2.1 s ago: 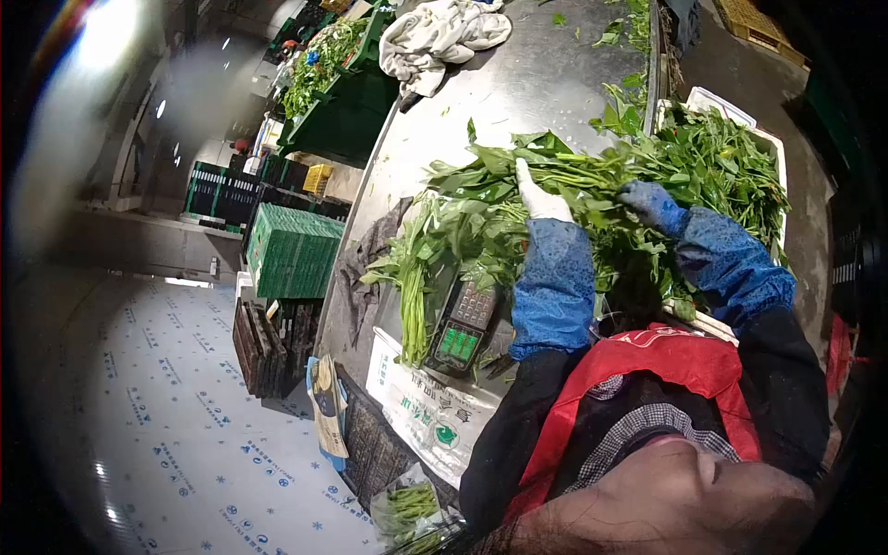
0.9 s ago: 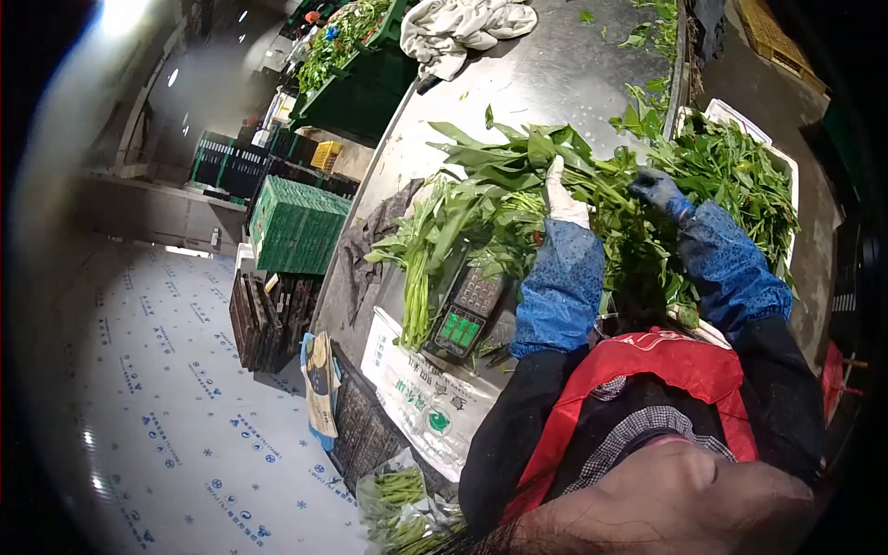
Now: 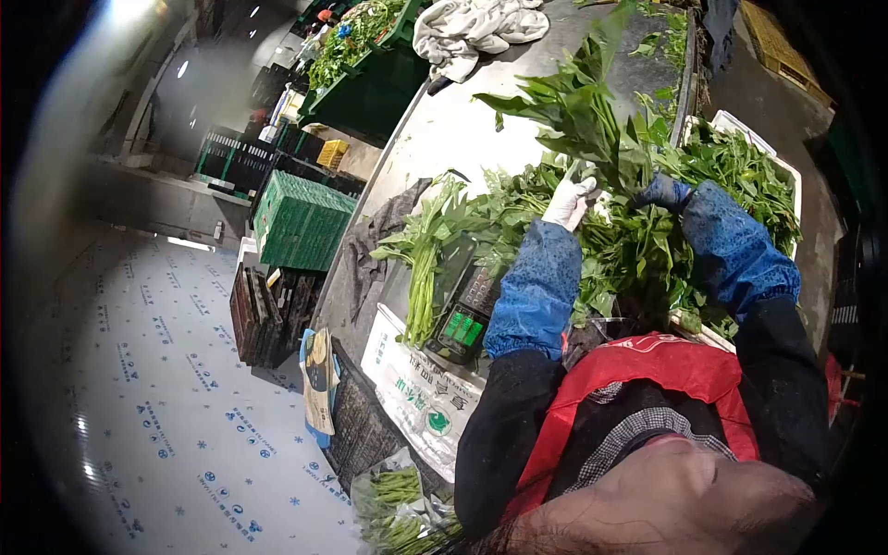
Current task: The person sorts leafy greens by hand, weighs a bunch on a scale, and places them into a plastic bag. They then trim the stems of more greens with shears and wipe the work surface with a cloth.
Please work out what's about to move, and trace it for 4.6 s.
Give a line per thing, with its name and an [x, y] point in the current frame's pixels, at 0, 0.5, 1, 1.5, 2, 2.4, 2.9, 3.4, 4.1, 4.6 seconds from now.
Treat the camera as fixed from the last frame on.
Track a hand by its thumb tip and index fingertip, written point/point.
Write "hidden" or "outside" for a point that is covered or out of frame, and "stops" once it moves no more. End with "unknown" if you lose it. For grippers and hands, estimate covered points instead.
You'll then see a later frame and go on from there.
bunch of leafy greens: [594, 128] [568, 161] [565, 164] [546, 177] [527, 183] [543, 182] [552, 190] [531, 194] [524, 194] [541, 194]
left hand: [591, 181]/[584, 160] [586, 166]/[597, 162] [583, 167]/[585, 161] [556, 170]/[567, 157] [540, 177]/[549, 163] [555, 173]/[559, 166] [554, 172]/[563, 163] [539, 186]/[545, 176] [558, 206]/[556, 180] [567, 207]/[569, 183]
right hand: [632, 208]/[613, 167] [629, 187]/[622, 173] [634, 203]/[627, 146] [668, 197]/[660, 182] [664, 196]/[665, 189] [645, 206]/[645, 168] [627, 196]/[624, 186] [690, 199]/[694, 181] [628, 202]/[621, 188] [647, 237]/[636, 225]

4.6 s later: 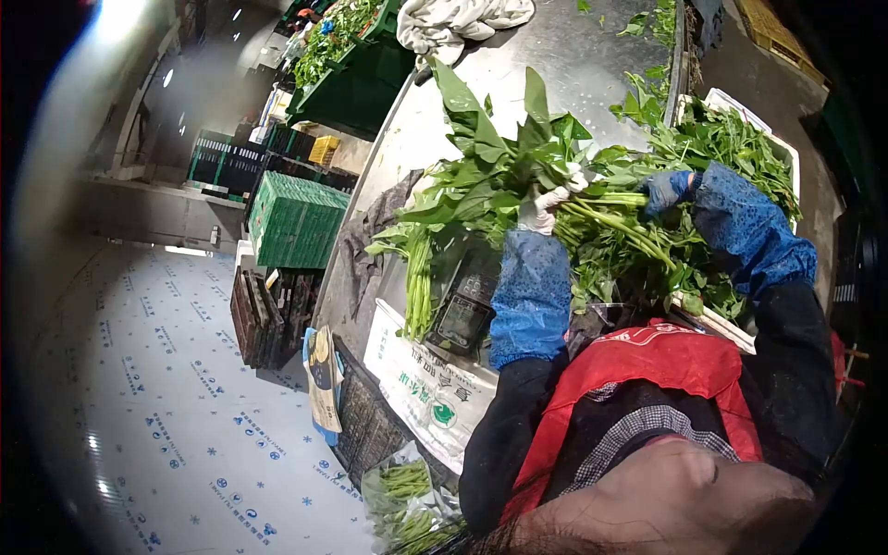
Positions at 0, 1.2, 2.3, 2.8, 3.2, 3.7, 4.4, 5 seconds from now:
bunch of leafy greens: [534, 180] [469, 212] [412, 245] [414, 255] stops
bunch of leafy greens: hidden hidden hidden [526, 173] [570, 148] [538, 175] [528, 190] [521, 188]
left hand: [561, 192]/[562, 168] [458, 201]/[463, 197] [427, 248]/[409, 235] [540, 251]/[538, 239] [554, 222]/[553, 207] [513, 166]/[538, 151] [517, 171]/[535, 160] [526, 170]/[538, 161]
right hand: [645, 220]/[633, 208] [618, 200]/[618, 191] [558, 246]/[559, 197] [570, 190]/[566, 170] [615, 197]/[608, 194] [609, 208]/[602, 167] [647, 205]/[631, 195] [637, 182]/[632, 173]

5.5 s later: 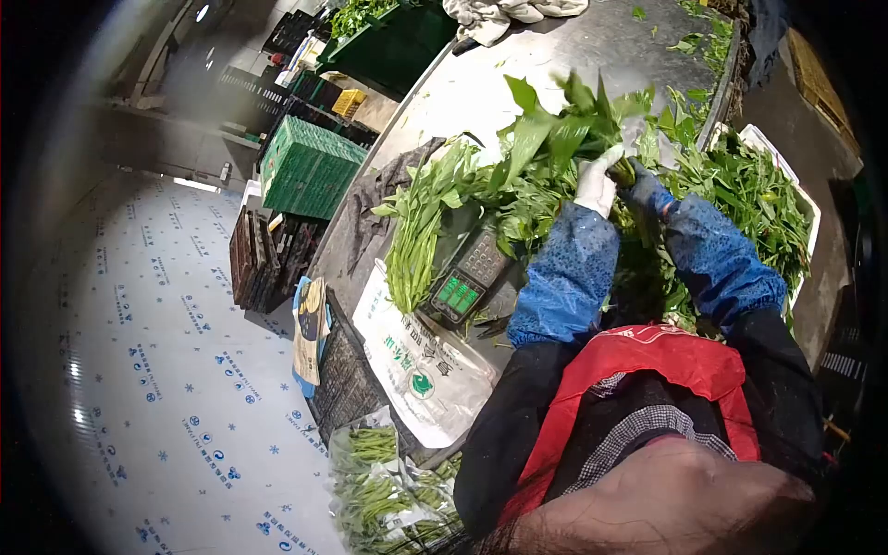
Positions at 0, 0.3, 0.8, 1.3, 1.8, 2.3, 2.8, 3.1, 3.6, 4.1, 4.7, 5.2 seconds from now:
bunch of leafy greens: [580, 136] [623, 143] [590, 159] [550, 163] [562, 159] [565, 152] [549, 157] [524, 171] [523, 161] [565, 159] [569, 200] [576, 200]
left hand: [608, 150]/[607, 146] [588, 186]/[602, 189] [593, 170]/[599, 169] [554, 166]/[569, 162] [566, 161]/[572, 157] [574, 161]/[579, 156] [563, 163]/[576, 158] [532, 171]/[542, 158] [536, 169]/[546, 161] [558, 170]/[520, 168] [572, 233]/[567, 222] [582, 240]/[581, 219]
right hand: [618, 185]/[617, 156] [639, 202]/[630, 189] [624, 193]/[621, 184] [659, 201]/[657, 177] [647, 196]/[645, 187] [620, 189]/[625, 182] [623, 171]/[622, 145] [661, 177]/[660, 167] [654, 188]/[649, 171] [578, 199]/[573, 194] [579, 230]/[575, 220] [582, 225]/[578, 218]

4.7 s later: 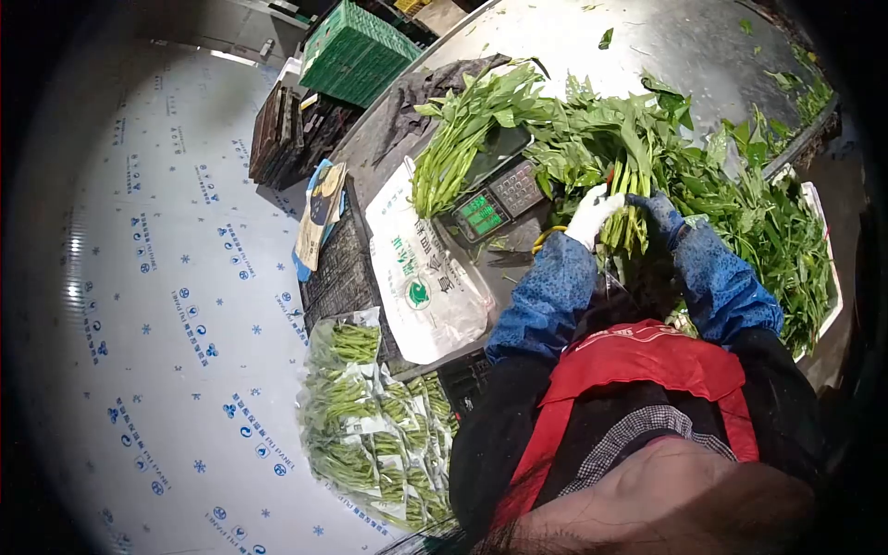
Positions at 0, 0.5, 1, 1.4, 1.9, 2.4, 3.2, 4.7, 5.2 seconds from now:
bunch of leafy greens: [465, 136] [465, 136] [465, 136] [465, 136] [465, 136] [459, 140] [450, 154] [395, 288] [390, 286]
bunch of leafy greens: [629, 164] [633, 168] [635, 167] [688, 97] [599, 183] stops
white printed wrapping sheet: [427, 282] [427, 282] [427, 282] [427, 282] [427, 282] [427, 282] [427, 282] [428, 294] [417, 313]
left hand: [623, 198]/[619, 185] [629, 209]/[634, 188] [630, 213]/[632, 196] [506, 180]/[509, 152] [430, 191]/[403, 159] [419, 171]/[392, 146] [422, 165]/[427, 157] [399, 324]/[395, 328] [380, 308]/[384, 310]
right hand: [629, 198]/[627, 186] [633, 194]/[630, 185] [628, 197]/[630, 187] [663, 150]/[663, 139] [586, 221]/[594, 215] [545, 206]/[552, 187] [441, 167]/[458, 147] [421, 292]/[434, 278] [415, 277]/[421, 278]

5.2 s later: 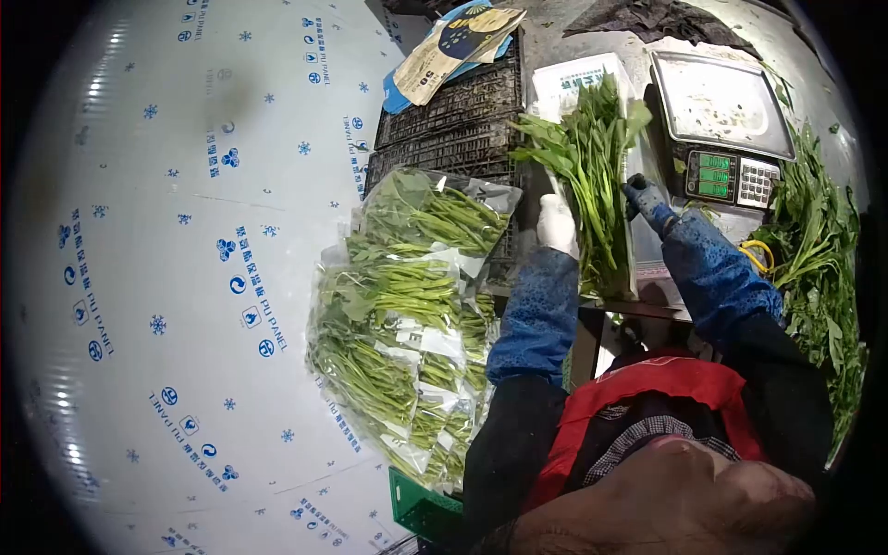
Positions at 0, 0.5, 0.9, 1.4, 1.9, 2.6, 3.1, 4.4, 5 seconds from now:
bunch of leafy greens: [594, 180] [604, 153] [610, 122] [718, 267] [700, 329] hidden hidden [687, 165] [676, 232]
white printed wrapping sheet: [610, 236] [605, 211] [609, 220] [698, 265] [694, 324] [679, 329] [709, 311] [695, 320] [712, 348]
clear plastic bag: hidden [637, 234] [637, 234] [637, 234] [607, 180] [614, 176] [622, 177] [661, 261] [641, 294]
left hand: [564, 200]/[562, 204] [619, 228]/[615, 224] [607, 220]/[615, 218] [608, 251]/[611, 243] [616, 263]/[614, 255] [617, 245]/[610, 240] [652, 220]/[646, 220] [579, 143]/[574, 159] [557, 131]/[562, 131]
right hand: [620, 189]/[622, 194] [629, 177]/[597, 170] [611, 165]/[573, 160] [741, 280]/[726, 248] [729, 343]/[730, 308] [725, 348]/[708, 308] [724, 325]/[728, 282] [793, 65]/[753, 24] [798, 93]/[771, 46]

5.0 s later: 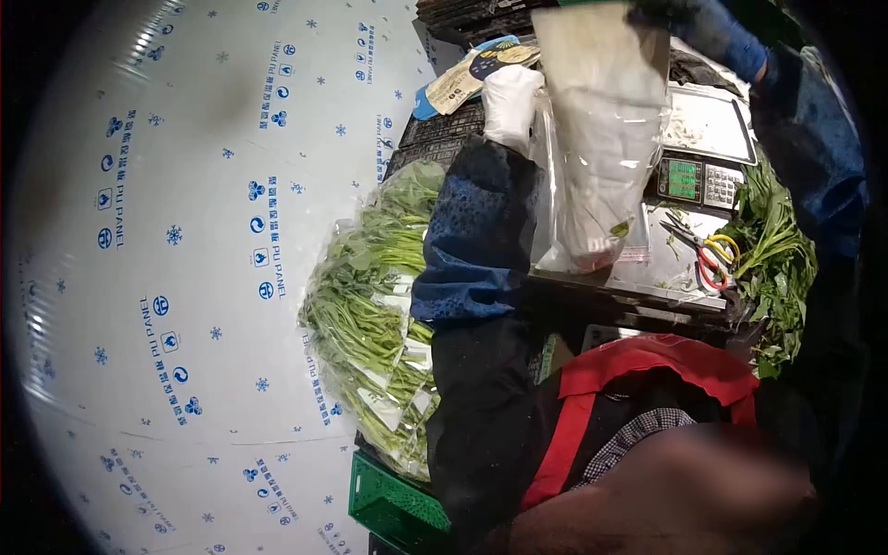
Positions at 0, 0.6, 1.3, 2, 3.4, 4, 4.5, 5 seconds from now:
bunch of leafy greens: [606, 116] [588, 144] [624, 125] [601, 136] [584, 217] [409, 171] [454, 186] [512, 175]
white printed wrapping sheet: [602, 111] [666, 118] [604, 166] stops
clear plastic bag: [594, 180] [595, 164] [619, 161] [593, 157] [586, 219] [415, 171] [459, 185] [515, 172]
left hand: [536, 79]/[540, 82] [518, 89]/[526, 74] [595, 79]/[585, 95] [489, 68]/[519, 71] [599, 245]/[601, 197] [358, 153]/[335, 174] [474, 203]/[456, 176] [748, 236]/[748, 213]
right hand: [639, 28]/[621, 13] [682, 140]/[672, 139] [682, 15]/[675, 13] [661, 63]/[645, 61] [616, 235]/[614, 230] [683, 198]/[698, 173] [690, 241]/[697, 233] [756, 287]/[762, 281]

